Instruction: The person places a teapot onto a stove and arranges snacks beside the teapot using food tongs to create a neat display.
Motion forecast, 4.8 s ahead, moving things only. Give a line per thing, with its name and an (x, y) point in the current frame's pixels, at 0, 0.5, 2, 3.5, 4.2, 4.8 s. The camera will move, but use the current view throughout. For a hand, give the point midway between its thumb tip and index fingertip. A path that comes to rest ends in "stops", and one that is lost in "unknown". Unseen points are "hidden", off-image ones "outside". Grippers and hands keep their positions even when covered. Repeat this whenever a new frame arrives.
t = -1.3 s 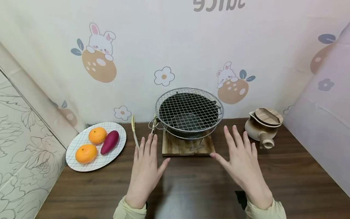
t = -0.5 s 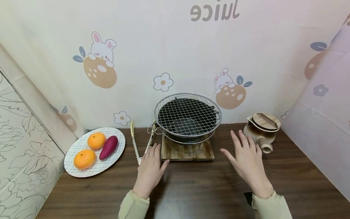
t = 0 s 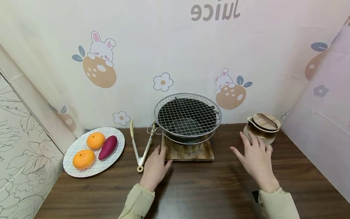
ceramic teapot with wooden lid: (261, 130) (261, 130) (261, 130) (262, 130) (259, 115) (253, 100)
right hand: (242, 140) (250, 141) (269, 144) (278, 142) (277, 128) (272, 112)

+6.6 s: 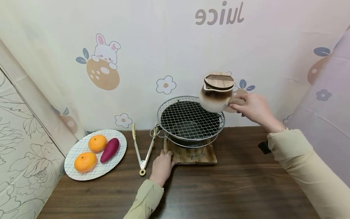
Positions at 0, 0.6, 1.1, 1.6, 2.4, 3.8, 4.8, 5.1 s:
ceramic teapot with wooden lid: (217, 93) (207, 96) (204, 98) stops
right hand: (236, 102) (227, 105) (226, 105) (227, 104) (227, 102) (245, 105) (232, 130) (227, 135)

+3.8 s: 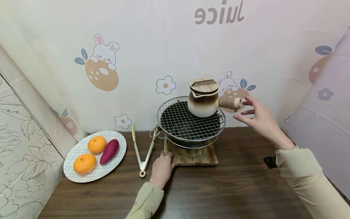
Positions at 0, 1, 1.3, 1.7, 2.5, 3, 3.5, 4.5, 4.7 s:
left hand: (180, 160) (180, 160) (180, 160) (180, 160) (180, 160) (180, 159) (177, 158) (147, 151) (145, 152)
right hand: (246, 105) (233, 130) (227, 136) (222, 142) (216, 147) (213, 150) stops

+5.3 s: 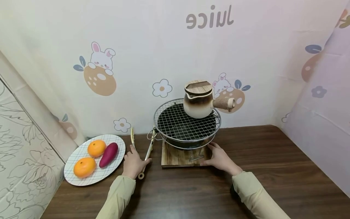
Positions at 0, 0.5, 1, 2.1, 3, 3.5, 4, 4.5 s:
metal tongs with cream tips: (142, 150) (142, 151) (141, 150) (136, 148) (120, 153) (103, 160) (98, 164) (98, 169)
left hand: (145, 153) (145, 153) (144, 155) (139, 155) (121, 159) (104, 166) (96, 172) (97, 177)

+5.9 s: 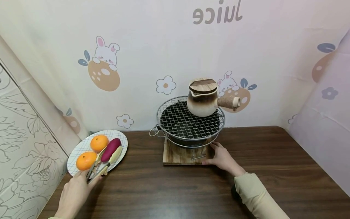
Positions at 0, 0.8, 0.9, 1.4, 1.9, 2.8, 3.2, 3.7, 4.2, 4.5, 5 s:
metal tongs with cream tips: (101, 166) (99, 159) (99, 157) (104, 143) (113, 133) (134, 120) (142, 118) (147, 118) (152, 117) stops
purple sweet potato: (111, 150) (112, 139) (112, 136) (119, 122) (129, 112) (150, 100) (159, 99) (164, 101) (169, 102) stops
left hand: (99, 175) (98, 167) (99, 164) (105, 151) (115, 139) (135, 125) (144, 123) (150, 125) (154, 124) stops

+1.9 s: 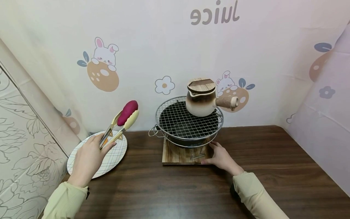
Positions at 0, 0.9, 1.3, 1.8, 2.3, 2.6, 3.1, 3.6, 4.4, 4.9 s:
metal tongs with cream tips: (112, 133) (133, 120) (141, 118) (146, 118) (151, 117) (152, 117) (153, 117) (154, 116) (144, 113) (125, 118)
purple sweet potato: (127, 113) (149, 101) (158, 100) (163, 101) (167, 102) (168, 102) (169, 103) stops
left hand: (114, 139) (134, 125) (143, 123) (149, 125) (153, 124) (154, 124) (155, 124) (155, 124) (145, 117) (123, 123)

